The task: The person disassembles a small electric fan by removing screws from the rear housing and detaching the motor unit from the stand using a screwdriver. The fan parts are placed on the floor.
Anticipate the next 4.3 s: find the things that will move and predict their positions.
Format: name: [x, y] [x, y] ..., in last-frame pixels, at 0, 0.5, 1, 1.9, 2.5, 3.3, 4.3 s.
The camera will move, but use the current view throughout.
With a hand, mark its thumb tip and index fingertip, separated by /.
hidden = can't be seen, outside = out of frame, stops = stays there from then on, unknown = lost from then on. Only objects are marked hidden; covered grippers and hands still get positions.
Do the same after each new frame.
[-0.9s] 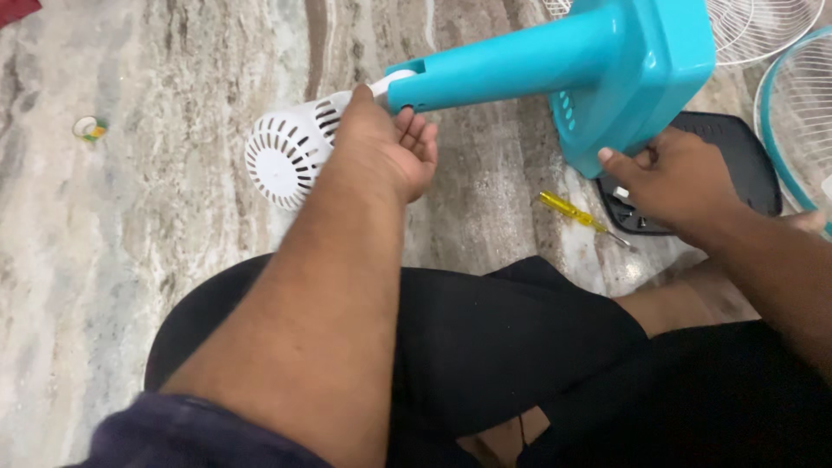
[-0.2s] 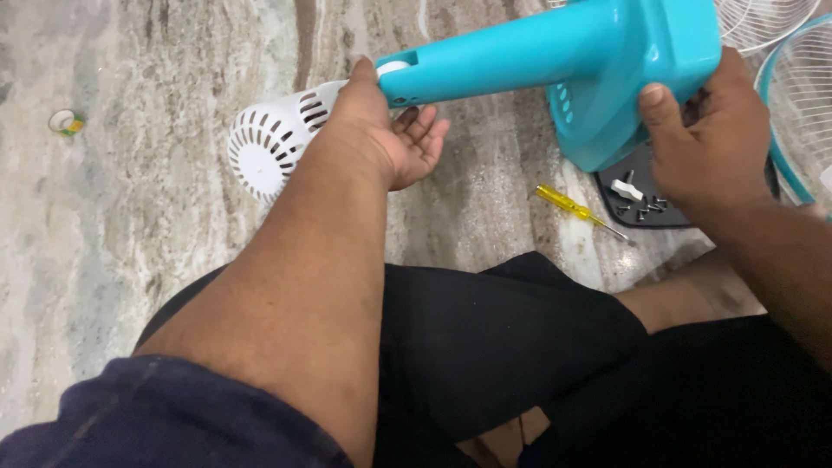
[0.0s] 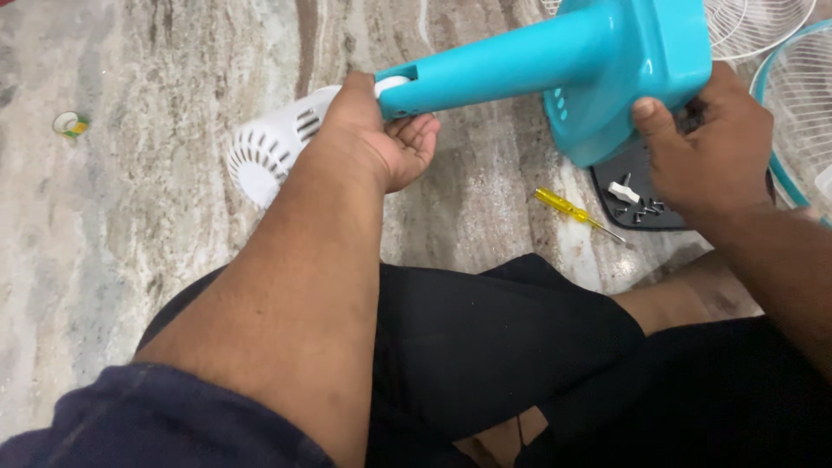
teal fan stand with white motor: [517, 62] [486, 45] [428, 30] [443, 38] [454, 41] [516, 92] [509, 132]
yellow screwdriver: [578, 214] [578, 214] [568, 219] [576, 205] [588, 194] [572, 119] [501, 62]
left hand: [361, 71]/[410, 108] [355, 90]/[401, 100] [335, 97]/[373, 96] [361, 82]/[378, 84] [353, 91]/[396, 102] [441, 119]/[452, 139] [467, 137]/[476, 144]
right hand: [634, 101]/[659, 83] [611, 138]/[646, 84] [568, 237]/[569, 204] [586, 214]/[585, 200] [590, 203]/[598, 199] [560, 138]/[595, 70] [496, 72]/outside

